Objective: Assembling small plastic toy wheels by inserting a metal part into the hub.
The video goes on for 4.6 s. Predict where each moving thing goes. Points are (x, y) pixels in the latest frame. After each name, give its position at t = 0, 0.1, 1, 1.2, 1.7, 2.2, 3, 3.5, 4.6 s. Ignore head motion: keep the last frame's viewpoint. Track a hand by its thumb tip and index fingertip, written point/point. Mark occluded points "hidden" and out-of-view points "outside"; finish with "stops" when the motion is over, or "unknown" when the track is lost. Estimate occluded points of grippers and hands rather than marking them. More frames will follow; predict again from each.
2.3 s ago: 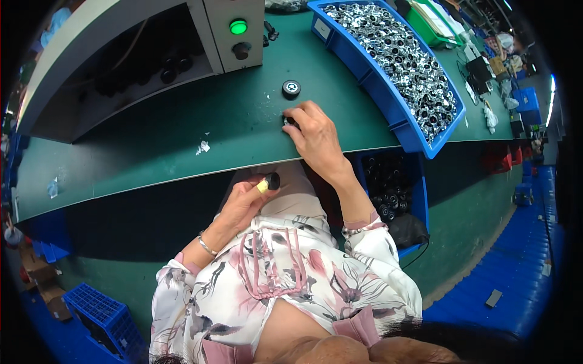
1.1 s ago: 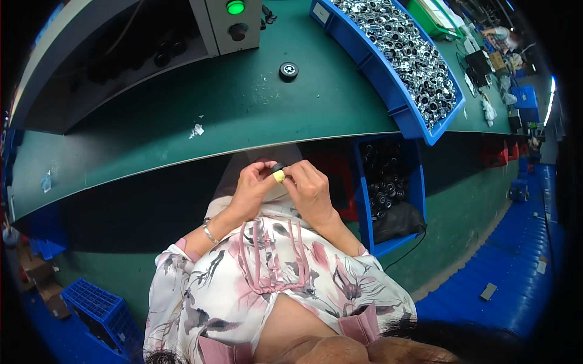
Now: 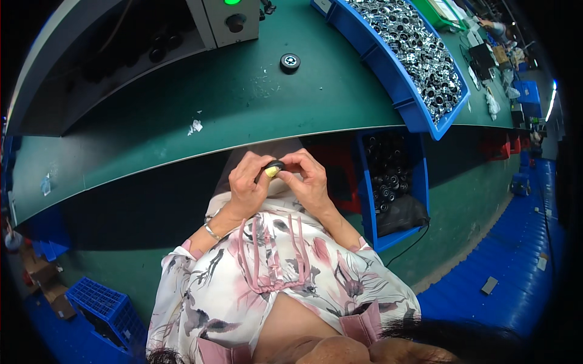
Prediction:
chrome wheel hub: hidden hidden hidden (276, 159) (278, 158) (281, 157) (282, 165) (283, 168) (289, 165)
left hand: (273, 169)/(273, 160) (273, 167)/(273, 158) (273, 161)/(274, 154) (274, 163)/(278, 153) (272, 161)/(272, 155) (279, 163)/(278, 152) (275, 166)/(282, 160) (280, 170)/(285, 162) (284, 173)/(291, 165)
right hand: (280, 173)/(282, 162) (279, 175)/(280, 163) (277, 169)/(276, 162) (280, 166)/(279, 159) (280, 162)/(282, 160) (290, 152)/(282, 159) (292, 157)/(283, 164) (283, 177)/(284, 158) (283, 178)/(285, 154)

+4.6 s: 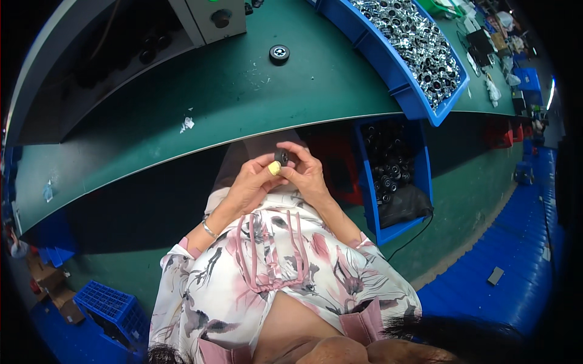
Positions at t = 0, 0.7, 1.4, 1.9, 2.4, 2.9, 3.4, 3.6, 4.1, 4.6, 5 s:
black toy tire: (281, 157) (281, 161) (321, 61) (314, 58) stops
chrome wheel hub: (284, 157) (281, 161) (320, 59) (314, 56) stops
black toy tire: hidden hidden hidden hidden hidden (177, 84) (253, 114) (265, 119) (271, 171) (278, 153) (282, 151)
left hand: (279, 165)/(286, 157) (276, 172)/(278, 150) (172, 77)/(167, 59) (133, 58)/(129, 42) (137, 56)/(129, 43) (175, 97)/(175, 83) (253, 126)/(251, 123) (264, 131)/(265, 123) (269, 173)/(270, 157) (273, 156)/(279, 145) (277, 152)/(284, 144)
right hand: (279, 171)/(280, 147) (288, 167)/(282, 150) (317, 63)/(320, 48) (393, 24)/(396, 18) (392, 21)/(392, 15) (397, 26)/(400, 20) (263, 129)/(258, 122) (267, 135)/(273, 132) (291, 154)/(298, 152) (382, 17)/(385, 10) (290, 162)/(290, 145)

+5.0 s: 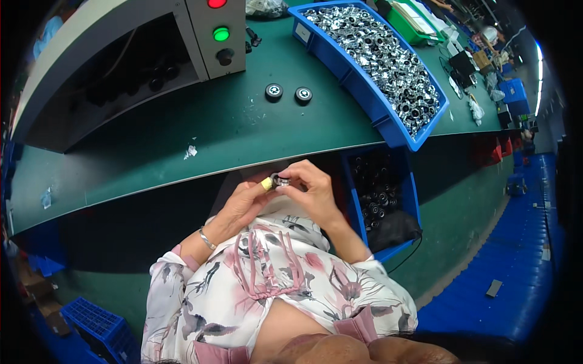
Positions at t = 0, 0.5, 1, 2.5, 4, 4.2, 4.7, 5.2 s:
chrome wheel hub: (282, 182) (280, 183) (276, 182) hidden (271, 187) hidden hidden hidden
left hand: (269, 181)/(276, 174) (275, 185)/(281, 178) (274, 185)/(278, 178) (266, 189)/(266, 180) (268, 190)/(269, 180) (271, 190)/(273, 181) (272, 190)/(276, 185) (271, 188)/(276, 187)
right hand: (281, 189)/(282, 174) (281, 190)/(285, 181) (280, 191)/(281, 182) (268, 195)/(270, 185) (275, 188)/(277, 182) (276, 185)/(279, 179) (278, 186)/(277, 173) (280, 189)/(279, 174)

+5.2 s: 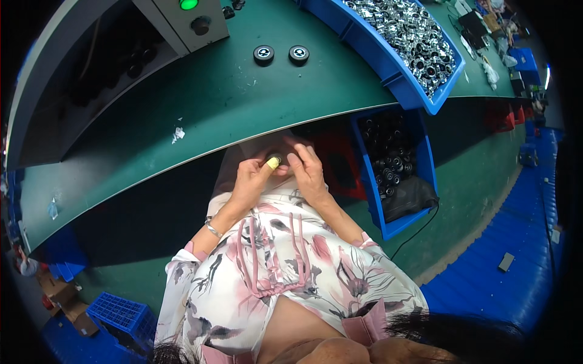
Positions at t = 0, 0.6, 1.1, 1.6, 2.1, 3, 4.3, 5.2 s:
left hand: (275, 160)/(282, 159) (269, 158)/(284, 162) (271, 160)/(286, 160) (273, 162)/(285, 161) (270, 162)/(281, 156) (274, 169)/(285, 150) (277, 163)/(287, 152) (281, 174)/(277, 147)
right hand: (286, 160)/(284, 144) (275, 176)/(280, 152) (274, 173)/(281, 151) (271, 173)/(282, 152) (276, 172)/(288, 147) (288, 180)/(295, 164) (286, 168)/(288, 169) (288, 153)/(284, 163)

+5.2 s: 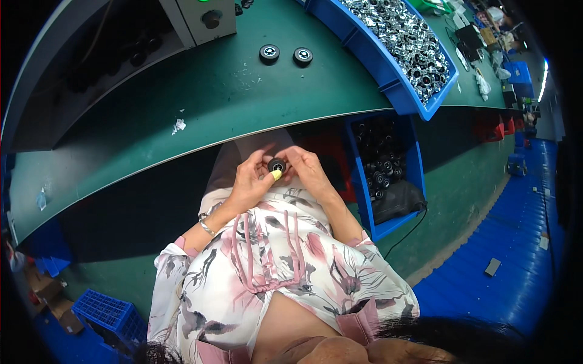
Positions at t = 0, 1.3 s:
black toy tire: (277, 167) (296, 160)
chrome wheel hub: (277, 167) (295, 161)
left hand: (276, 173)/(273, 146) (286, 171)/(295, 146)
right hand: (284, 152)/(279, 162) (309, 163)/(284, 153)

